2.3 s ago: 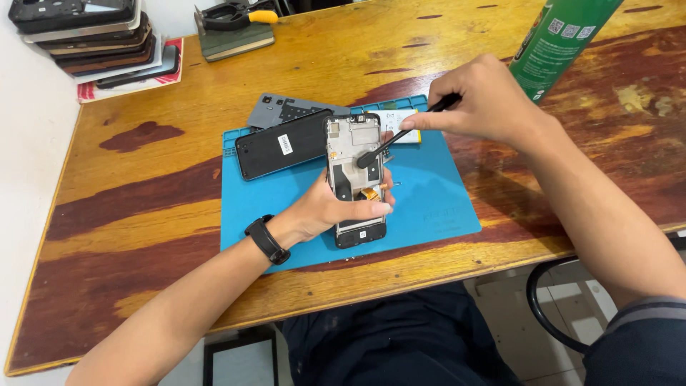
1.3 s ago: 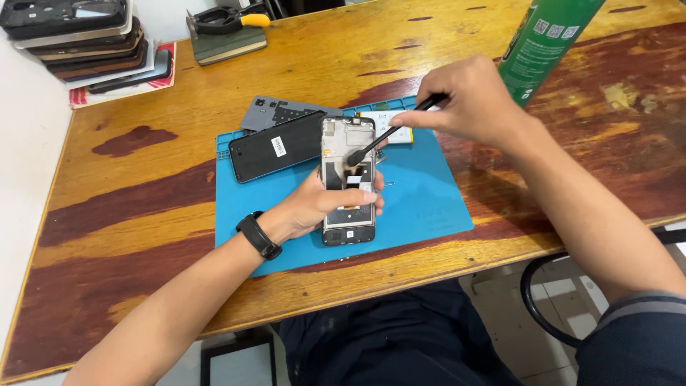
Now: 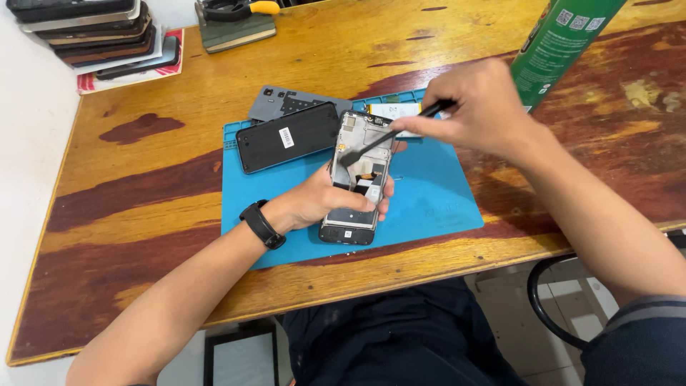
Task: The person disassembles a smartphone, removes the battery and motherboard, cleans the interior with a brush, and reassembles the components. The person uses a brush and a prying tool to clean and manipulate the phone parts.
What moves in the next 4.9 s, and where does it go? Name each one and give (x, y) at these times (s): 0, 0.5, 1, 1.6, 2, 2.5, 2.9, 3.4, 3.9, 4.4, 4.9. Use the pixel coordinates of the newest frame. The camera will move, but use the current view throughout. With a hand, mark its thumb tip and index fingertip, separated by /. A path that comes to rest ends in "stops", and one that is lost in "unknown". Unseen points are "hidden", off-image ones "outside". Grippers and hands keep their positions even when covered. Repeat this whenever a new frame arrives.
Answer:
black toothbrush: (394, 131) (410, 130) (413, 133) (423, 124) (418, 127) (390, 189) (390, 188) (376, 191) (373, 185) (367, 197) (371, 177)
left hand: (373, 207)/(398, 155) (371, 209)/(399, 147) (381, 180)/(396, 162) (380, 179)/(393, 155) (376, 192)/(392, 162) (370, 177)/(391, 171) (363, 170)/(388, 171) (362, 167)/(386, 176) stops
right hand: (402, 130)/(431, 112) (417, 125)/(450, 102) (419, 133)/(446, 110) (418, 126)/(448, 98) (417, 128)/(449, 106) (397, 184)/(430, 164) (392, 190)/(424, 166) (385, 192)/(413, 161) (382, 188)/(407, 162) (379, 192)/(402, 167) (378, 185)/(398, 157)

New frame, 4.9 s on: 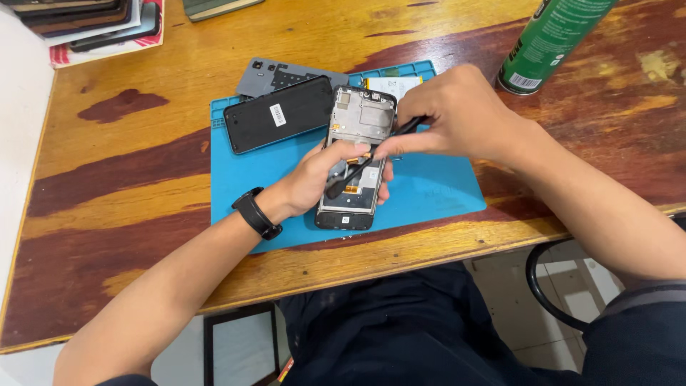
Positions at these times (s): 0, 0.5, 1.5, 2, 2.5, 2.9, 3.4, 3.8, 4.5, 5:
black toothbrush: (374, 157) (368, 179) (372, 178) (381, 159) (372, 180) (376, 170) (369, 180) (365, 181) (376, 179) (403, 170)
left hand: (361, 147)/(386, 160) (363, 147)/(387, 161) (363, 149)/(388, 163) (362, 149)/(388, 158) (363, 150)/(386, 166) (362, 144)/(387, 163) (360, 137)/(389, 162) (354, 130)/(389, 159) (352, 127)/(390, 156) (352, 126)/(401, 137)
right hand: (382, 165)/(404, 135) (380, 175)/(410, 150) (383, 175)/(412, 150) (382, 169)/(409, 144) (383, 176)/(409, 152) (383, 173)/(411, 148) (382, 178)/(412, 151) (379, 178)/(410, 151) (383, 172)/(411, 147) (400, 176)/(441, 150)

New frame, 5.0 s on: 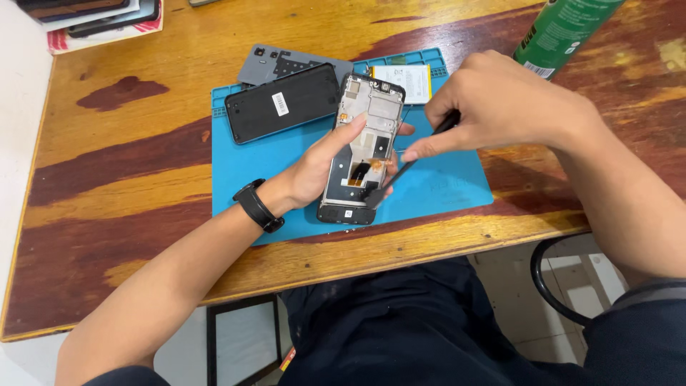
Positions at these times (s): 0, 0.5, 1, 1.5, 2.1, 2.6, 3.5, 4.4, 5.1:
opened phone frame with orange flex cable: (361, 150) (355, 142) (349, 135) (349, 135) (352, 136) (362, 137) (354, 134) (364, 178) (371, 225)
black toothbrush: (412, 159) (399, 160) (399, 151) (395, 156) (402, 153) (397, 155) (415, 155) (414, 111) (405, 117)
left hand: (360, 112)/(410, 124) (355, 109)/(401, 115) (354, 114)/(391, 108) (354, 112)/(380, 125) (363, 116)/(390, 121) (368, 137)/(403, 117) (365, 128)/(397, 119) (368, 222)/(399, 134) (379, 199)/(405, 195)
right hand: (408, 165)/(452, 138) (410, 160)/(448, 133) (400, 154)/(433, 122) (404, 154)/(438, 125) (408, 153)/(447, 127) (406, 152)/(436, 132) (412, 148)/(451, 131) (412, 108)/(457, 97) (410, 108)/(434, 119)

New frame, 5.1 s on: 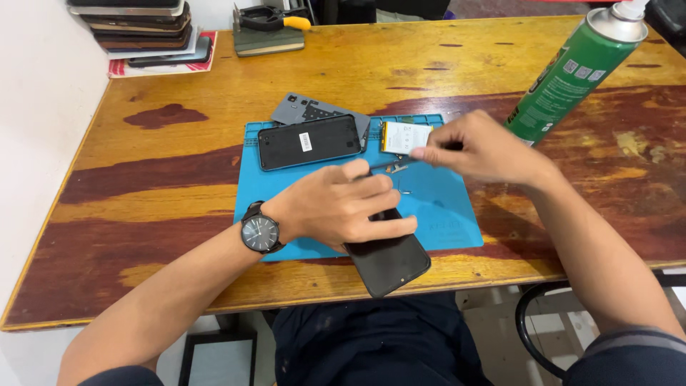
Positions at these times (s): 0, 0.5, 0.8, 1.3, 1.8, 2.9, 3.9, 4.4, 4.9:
opened phone frame with orange flex cable: (379, 244) (364, 166) (360, 168) (368, 170) stops
black toothbrush: (413, 159) (426, 99) (421, 116) (406, 139) (429, 129) (399, 170) (434, 132) (414, 134) (400, 150)
left hand: (388, 222)/(411, 220) (375, 197)/(401, 158) (330, 123)/(397, 136) (338, 130)/(403, 151) (349, 135)/(405, 154) (376, 179)/(406, 155) stops
right hand: (418, 151)/(436, 163) (442, 91)/(456, 120) (434, 106)/(447, 126) (421, 132)/(442, 135) (434, 131)/(459, 130) (414, 170)/(438, 151) (438, 136)/(463, 122) (429, 136)/(455, 124) (419, 146)/(443, 134)

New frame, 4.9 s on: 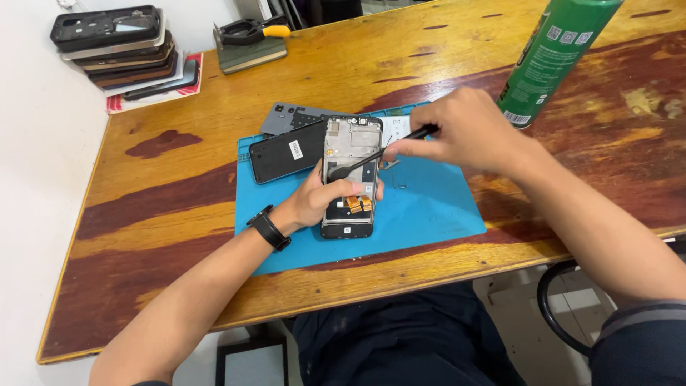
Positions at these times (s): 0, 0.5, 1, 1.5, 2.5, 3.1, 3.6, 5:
opened phone frame with orange flex cable: (350, 177) (348, 178) (346, 178) (348, 178) (254, 111) (284, 93) (297, 132) (333, 185)
black toothbrush: (384, 151) (400, 122) (385, 128) (386, 131) (354, 199) (353, 207) stops
phone motherboard: hidden hidden hidden hidden hidden hidden (408, 140) (386, 134)
black phone screen with white sticker: (296, 150) (296, 150) (296, 150) (296, 150) (296, 150) (296, 150) (296, 150) (322, 157)
left hand: (360, 184)/(384, 153) (360, 189)/(386, 158) (359, 189)/(383, 156) (359, 188)/(380, 150) (185, 85)/(269, 65) (278, 104)/(272, 70) (309, 146)/(280, 111) (317, 188)/(316, 151)
right hand: (400, 145)/(424, 129) (401, 132)/(433, 115) (400, 131)/(429, 123) (396, 130)/(421, 121) (368, 200)/(373, 188) (391, 153)/(394, 135) (407, 155)/(401, 130) (394, 147)/(392, 134)

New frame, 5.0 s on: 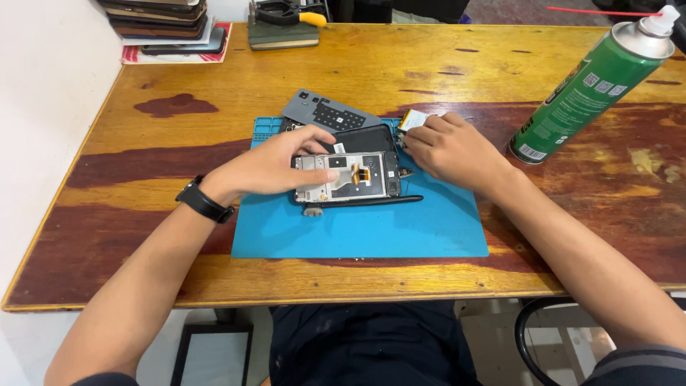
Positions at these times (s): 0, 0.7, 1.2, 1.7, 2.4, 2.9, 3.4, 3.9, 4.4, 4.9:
phone motherboard: (405, 139) (405, 131) (357, 143) (344, 146) (354, 160) (356, 169) (361, 172) (356, 175) (360, 159) (353, 159)
small camera module with metal bracket: (404, 173) (404, 173) (404, 173) (399, 173) (403, 174) (397, 163) (389, 158) (381, 164) (387, 151) (384, 157)
left hand: (332, 178)/(335, 142) (333, 163)/(333, 143) (355, 156)/(349, 154) (339, 146)/(335, 143) (349, 160)/(350, 153) (350, 161)/(351, 159) (354, 166)/(354, 165) (356, 169)/(356, 166) (352, 178)/(365, 152) (358, 170)/(360, 154)
right hand: (410, 153)/(410, 140) (424, 116)/(413, 124) (404, 149)/(396, 141) (411, 178)/(406, 168) (411, 172)/(413, 162) (404, 151)/(399, 159) (401, 149)/(394, 157) (391, 163)/(387, 160) (397, 155)/(388, 145) (395, 159)/(387, 150)

